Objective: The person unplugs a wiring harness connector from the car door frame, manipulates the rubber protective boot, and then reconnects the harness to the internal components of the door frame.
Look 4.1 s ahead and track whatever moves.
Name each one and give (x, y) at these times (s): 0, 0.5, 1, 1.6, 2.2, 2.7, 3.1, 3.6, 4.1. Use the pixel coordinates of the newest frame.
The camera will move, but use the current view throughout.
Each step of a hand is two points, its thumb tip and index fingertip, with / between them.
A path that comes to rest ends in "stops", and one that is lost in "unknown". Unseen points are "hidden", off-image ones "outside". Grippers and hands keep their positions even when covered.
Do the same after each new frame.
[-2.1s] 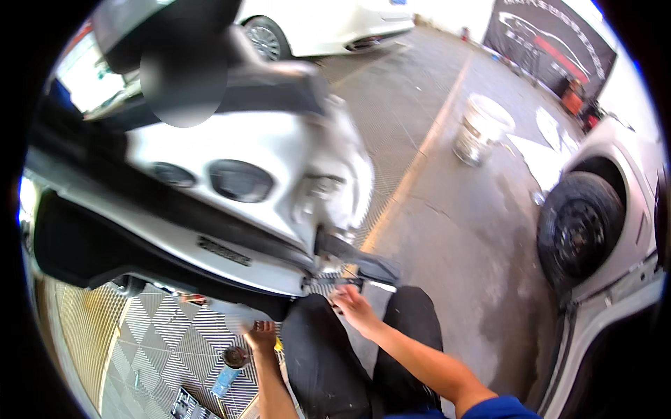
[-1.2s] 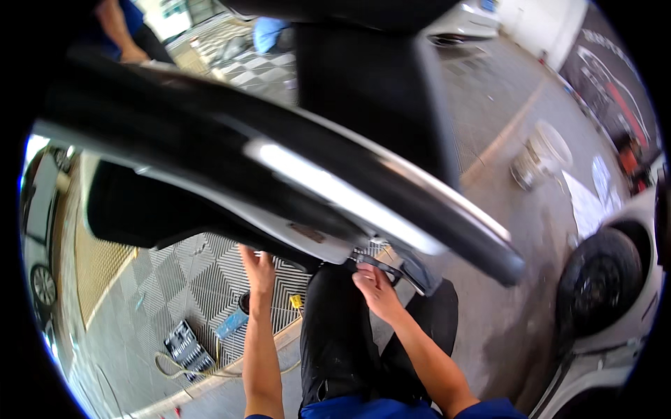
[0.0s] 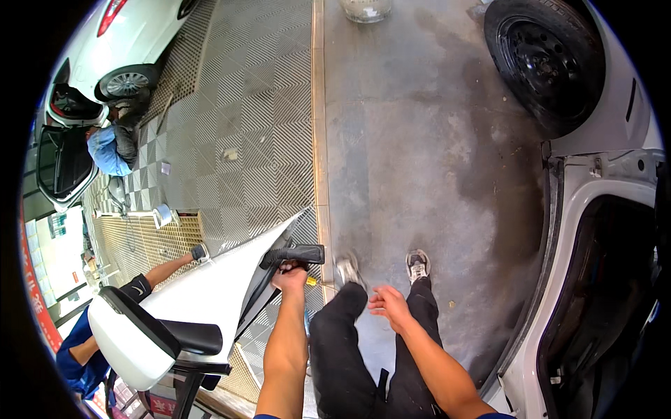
white car door: (199, 309) (216, 296) (246, 271) (231, 388) outside hidden (633, 321) (598, 327) (535, 314)
black rubber boot with white connector housing: (302, 253) (315, 255) (309, 269) outside hidden hidden hidden hidden (639, 314)
left hand: (276, 262)/(280, 267) (287, 272)/(284, 278) (281, 283)/(274, 289) outside unknown
right hand: (378, 288)/(373, 290) (387, 334)/(383, 329) (396, 329)/(391, 326) (393, 252)/(359, 239) (435, 248)/(407, 232) (507, 205)/(477, 184) (514, 205)/(487, 188) (526, 206)/(505, 188) (493, 260)/(466, 250)

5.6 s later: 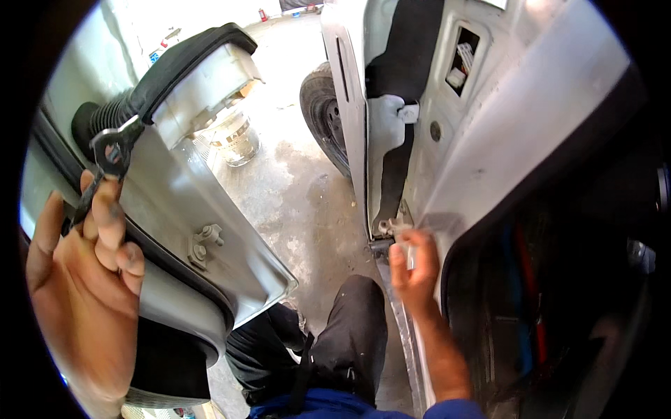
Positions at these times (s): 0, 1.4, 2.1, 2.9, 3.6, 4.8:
white car door: (147, 241) (101, 273) (45, 274) hidden hidden hidden
black rubber boot with white connector housing: (194, 79) (261, 135) (230, 110) (222, 117) (310, 86) (311, 86)
left hand: (68, 200)/(112, 162) (90, 325)/(131, 272) (113, 270)/(155, 274) (206, 178)/(248, 133) (199, 129)/(271, 111) (221, 129)/(261, 114)
right hand: (399, 247)/(408, 236) (539, 220)/(574, 223) (190, 169)/(209, 169) (218, 180)/(231, 167) (416, 106)/(480, 35) (445, 43)/(458, 34)

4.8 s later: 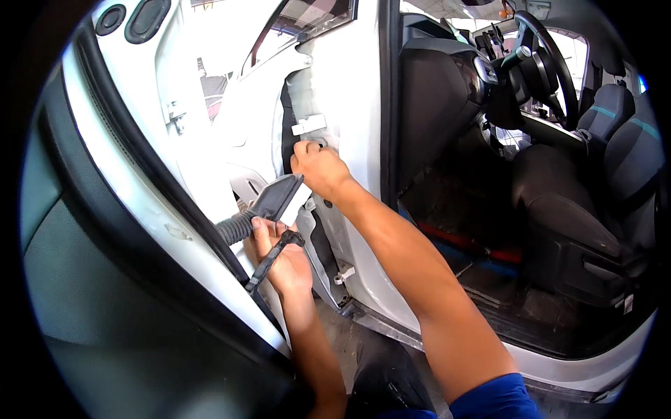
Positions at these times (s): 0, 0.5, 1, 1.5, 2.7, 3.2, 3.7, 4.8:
black rubber boot with white connector housing: (280, 199) (264, 201) (252, 208) (262, 204) (251, 210) (254, 210) (261, 208) (264, 209)
left hand: (254, 222)/(264, 215) (239, 222)/(250, 222) (229, 230)/(239, 224) (237, 227)/(247, 212) (229, 231)/(237, 219) (232, 231)/(245, 221) (237, 229)/(250, 218) (239, 230)/(250, 219)
right hand: (305, 164)/(308, 156) (309, 160)/(313, 152) (300, 166)/(305, 174) (331, 184)/(334, 177) (336, 168)/(341, 170) (340, 165)/(345, 167) (316, 138)/(319, 139) (339, 168)/(344, 162)

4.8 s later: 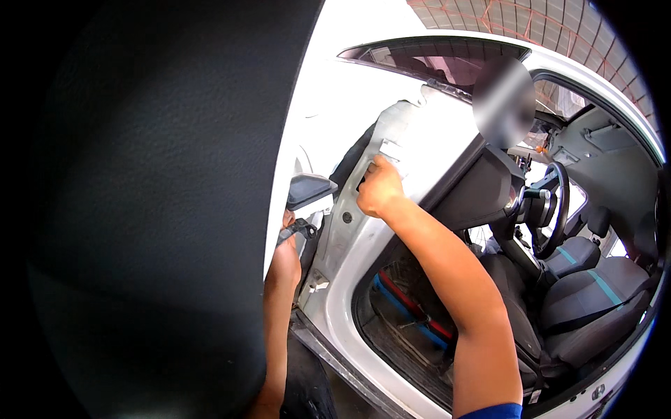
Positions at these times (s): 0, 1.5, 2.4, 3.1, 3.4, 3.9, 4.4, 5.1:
black rubber boot with white connector housing: (310, 194) (302, 197) (300, 197) (296, 198) (298, 198) (299, 196) (308, 192) (315, 185)
left hand: (277, 199)/(282, 192) (269, 199)/(276, 195) (265, 201)/(272, 195) (266, 199)/(273, 195) (266, 198)/(274, 195) (269, 199)/(280, 189) (279, 197)/(293, 190) (298, 199)/(306, 193)
right hand: (370, 194)/(372, 191) (365, 190)/(368, 191) (370, 189)/(372, 190) (368, 188)/(370, 189) (370, 188)/(372, 189) (366, 182)/(370, 188) (371, 202)/(372, 199) (363, 172)/(363, 176)

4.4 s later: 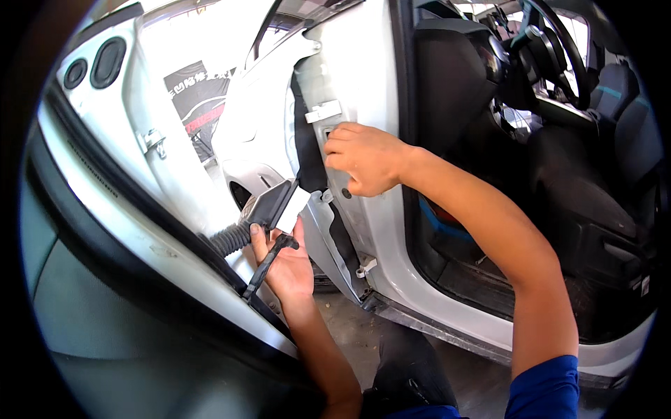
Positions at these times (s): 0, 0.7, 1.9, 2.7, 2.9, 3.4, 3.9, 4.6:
black rubber boot with white connector housing: (278, 206) (282, 195) (267, 180) (272, 177) (269, 178) (274, 178) (276, 185) (281, 178)
left hand: (253, 230)/(266, 213) (273, 218)/(281, 206) (268, 213)/(274, 189) (267, 208)/(276, 183) (266, 206)/(275, 181) (275, 207)/(278, 181) (273, 208)/(278, 189) (276, 201)/(284, 179)
right hand: (347, 171)/(347, 166) (316, 151)/(323, 153) (309, 149)/(305, 148) (294, 145)/(296, 150) (295, 147)/(296, 153) (310, 150)/(303, 159) (285, 160)/(308, 169) (314, 139)/(302, 156)

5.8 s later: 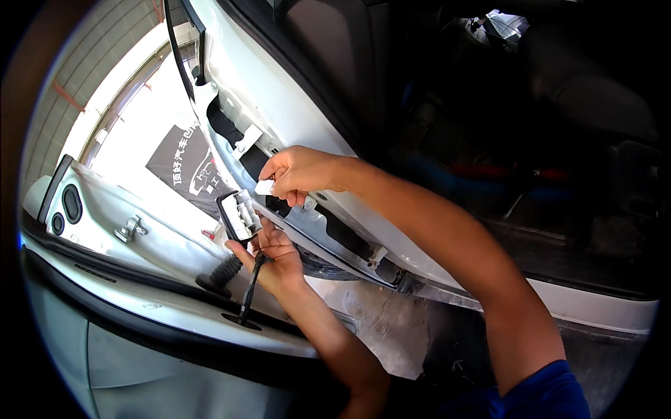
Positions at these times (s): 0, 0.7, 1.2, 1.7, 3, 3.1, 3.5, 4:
black rubber boot with white connector housing: (237, 217) (234, 215) (239, 208) (242, 206) (249, 199) stops
left hand: (227, 244)/(251, 220) (228, 242)/(250, 220) (236, 233)/(255, 209) (241, 233)/(251, 209) (247, 225)/(259, 200) (246, 226)/(257, 202) (245, 224)/(258, 200) (249, 227)/(263, 203)
right hand: (276, 192)/(269, 182) (261, 182)/(267, 186) (254, 191)/(264, 200) (263, 191)/(273, 193) (300, 192)/(298, 175) (292, 193)/(296, 180) (276, 185)/(267, 172) (273, 184)/(270, 177)

